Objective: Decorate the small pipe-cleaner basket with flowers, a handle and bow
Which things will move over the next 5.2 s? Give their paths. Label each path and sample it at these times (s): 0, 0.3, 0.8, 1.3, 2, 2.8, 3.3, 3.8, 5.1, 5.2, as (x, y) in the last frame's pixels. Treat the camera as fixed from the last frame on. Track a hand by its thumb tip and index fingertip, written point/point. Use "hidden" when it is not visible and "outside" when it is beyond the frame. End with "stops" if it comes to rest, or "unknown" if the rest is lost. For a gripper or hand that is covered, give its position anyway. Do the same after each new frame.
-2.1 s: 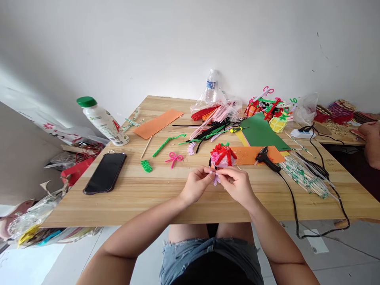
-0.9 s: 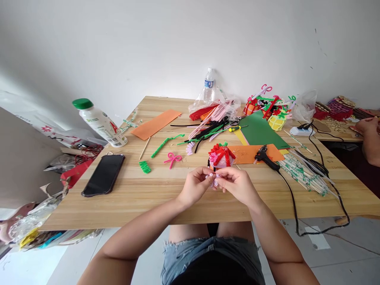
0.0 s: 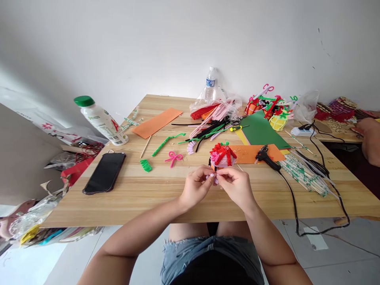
lilac pipe-cleaner flower: (215, 180) (216, 175) (218, 172) (222, 168) (224, 163) stops
left hand: (216, 175)/(214, 177) (218, 171)/(220, 175) (216, 171)/(218, 168) (219, 168)/(220, 168) (221, 161)/(229, 157) stops
right hand: (217, 175)/(215, 175) (220, 172)/(217, 175) (223, 171)/(221, 172) (225, 167)/(224, 169) (229, 161)/(227, 163) (227, 161)/(225, 161) (225, 162)/(223, 162) (227, 163)/(224, 164) (230, 165)/(223, 165) (229, 165)/(223, 166)

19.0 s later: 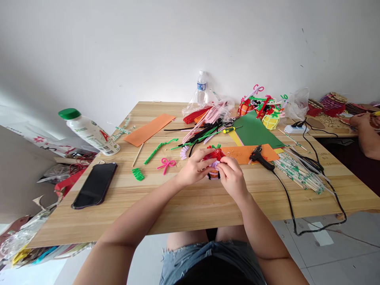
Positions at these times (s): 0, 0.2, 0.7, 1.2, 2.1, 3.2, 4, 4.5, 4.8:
lilac pipe-cleaner flower: (216, 165) (216, 165) (216, 165) (216, 165) (204, 161) stops
green coiled pipe-cleaner leaf: (138, 174) (138, 174) (138, 174) (138, 174) (138, 174) (138, 174) (156, 164) (192, 177) (189, 182)
left hand: (214, 168)/(219, 161) (214, 168)/(219, 161) (214, 168)/(219, 160) (215, 173)/(218, 154) (206, 173)/(206, 150) (133, 155)/(136, 159) (156, 156)/(156, 157) (187, 177)/(187, 175) (183, 181)/(184, 179)
right hand: (221, 166)/(213, 166) (221, 165)/(213, 166) (221, 166)/(213, 166) (230, 163)/(225, 160) (223, 166)/(227, 156) (254, 158)/(243, 162) (250, 157)/(240, 160) (240, 163)/(232, 165) (241, 163)/(232, 165)

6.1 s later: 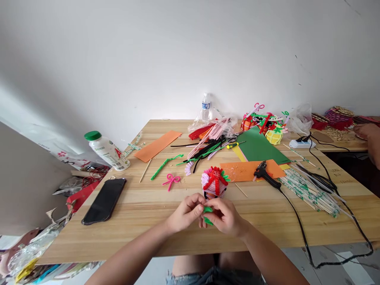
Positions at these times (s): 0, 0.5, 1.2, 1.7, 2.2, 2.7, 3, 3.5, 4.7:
green coiled pipe-cleaner leaf: (208, 215) (204, 209) (208, 199) (207, 208) (204, 204) (204, 202) (206, 200) (208, 200) (207, 209)
left hand: (204, 208)/(205, 211) (211, 214)/(210, 221) (217, 202)/(217, 210) (214, 208)/(216, 212) (211, 206)/(211, 211) (218, 206)/(211, 212) (212, 211)/(216, 210) (214, 202)/(216, 210) (214, 210)/(213, 215)
right hand: (205, 214)/(203, 210) (210, 208)/(205, 209) (219, 199)/(212, 192) (216, 205)/(215, 206) (216, 201)/(212, 204) (215, 201)/(209, 195) (219, 198)/(212, 194) (215, 200)/(209, 196) (214, 207)/(209, 204)

